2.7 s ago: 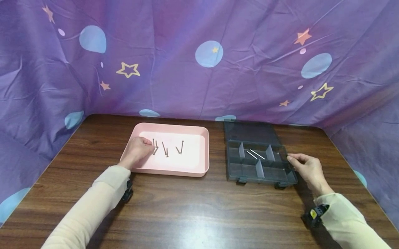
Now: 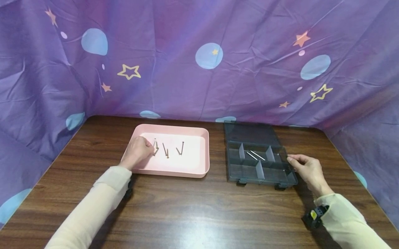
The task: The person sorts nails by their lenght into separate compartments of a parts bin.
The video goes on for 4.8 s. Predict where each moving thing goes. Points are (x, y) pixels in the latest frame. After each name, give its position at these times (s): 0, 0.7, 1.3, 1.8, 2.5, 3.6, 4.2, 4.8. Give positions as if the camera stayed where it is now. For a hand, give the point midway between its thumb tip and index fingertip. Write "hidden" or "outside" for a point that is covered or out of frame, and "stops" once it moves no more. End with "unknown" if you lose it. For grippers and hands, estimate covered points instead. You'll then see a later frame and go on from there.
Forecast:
long silver nail: (154, 142) (172, 137) (215, 138) (242, 143) (254, 146) hidden hidden hidden
left hand: (157, 151) (176, 145) (218, 146) (244, 150) (255, 151) (255, 152) (246, 148) (213, 137)

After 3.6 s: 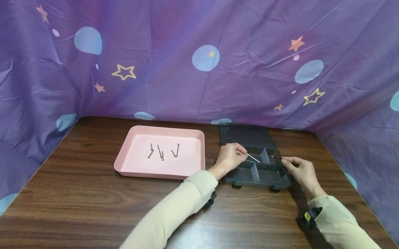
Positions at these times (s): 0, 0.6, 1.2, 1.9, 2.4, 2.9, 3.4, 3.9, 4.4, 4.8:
left hand: (250, 154) (242, 150) (209, 139) (172, 146) (166, 154) (168, 154) (167, 155) (164, 158) (166, 153) (165, 152)

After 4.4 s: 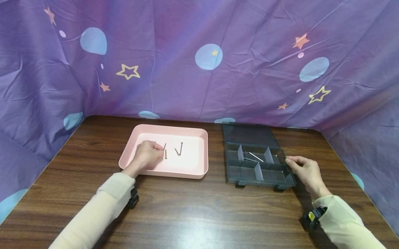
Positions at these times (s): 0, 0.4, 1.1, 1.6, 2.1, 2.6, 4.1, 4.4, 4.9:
long silver nail: (165, 147) (165, 147) (172, 138) (197, 137) (229, 142) (247, 147) hidden hidden hidden
left hand: (169, 151) (169, 151) (175, 142) (199, 142) (230, 147) (247, 151) (253, 153) (253, 153) (244, 151)

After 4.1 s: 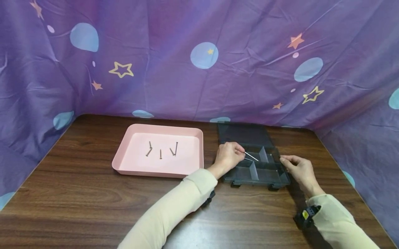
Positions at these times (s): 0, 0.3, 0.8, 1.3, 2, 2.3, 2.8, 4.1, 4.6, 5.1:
long silver nail: (176, 148) (176, 148) (176, 148) (176, 148) (176, 148) (176, 148) (176, 148) (178, 146) (175, 141) (183, 137)
left hand: (249, 152) (248, 152) (239, 151) (215, 146) (183, 149) (182, 151) (183, 152) (179, 154) (179, 150) (186, 146)

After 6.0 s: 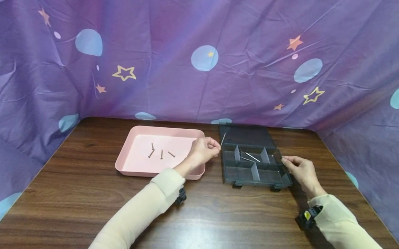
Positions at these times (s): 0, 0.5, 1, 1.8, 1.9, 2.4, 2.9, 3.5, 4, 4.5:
long silver nail: (223, 140) (241, 144) (248, 147) hidden hidden hidden hidden hidden hidden hidden
left hand: (224, 148) (241, 152) (246, 153) (248, 154) (248, 154) (247, 154) (227, 153) (183, 148) (159, 147) (156, 154)

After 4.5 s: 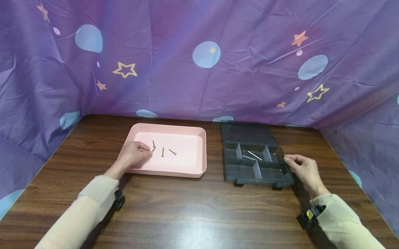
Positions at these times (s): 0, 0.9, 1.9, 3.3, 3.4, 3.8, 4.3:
short brass nail: (153, 150) (154, 151) (185, 146) (236, 146) (236, 146) (236, 149) hidden
left hand: (157, 152) (156, 154) (187, 151) (239, 149) stops

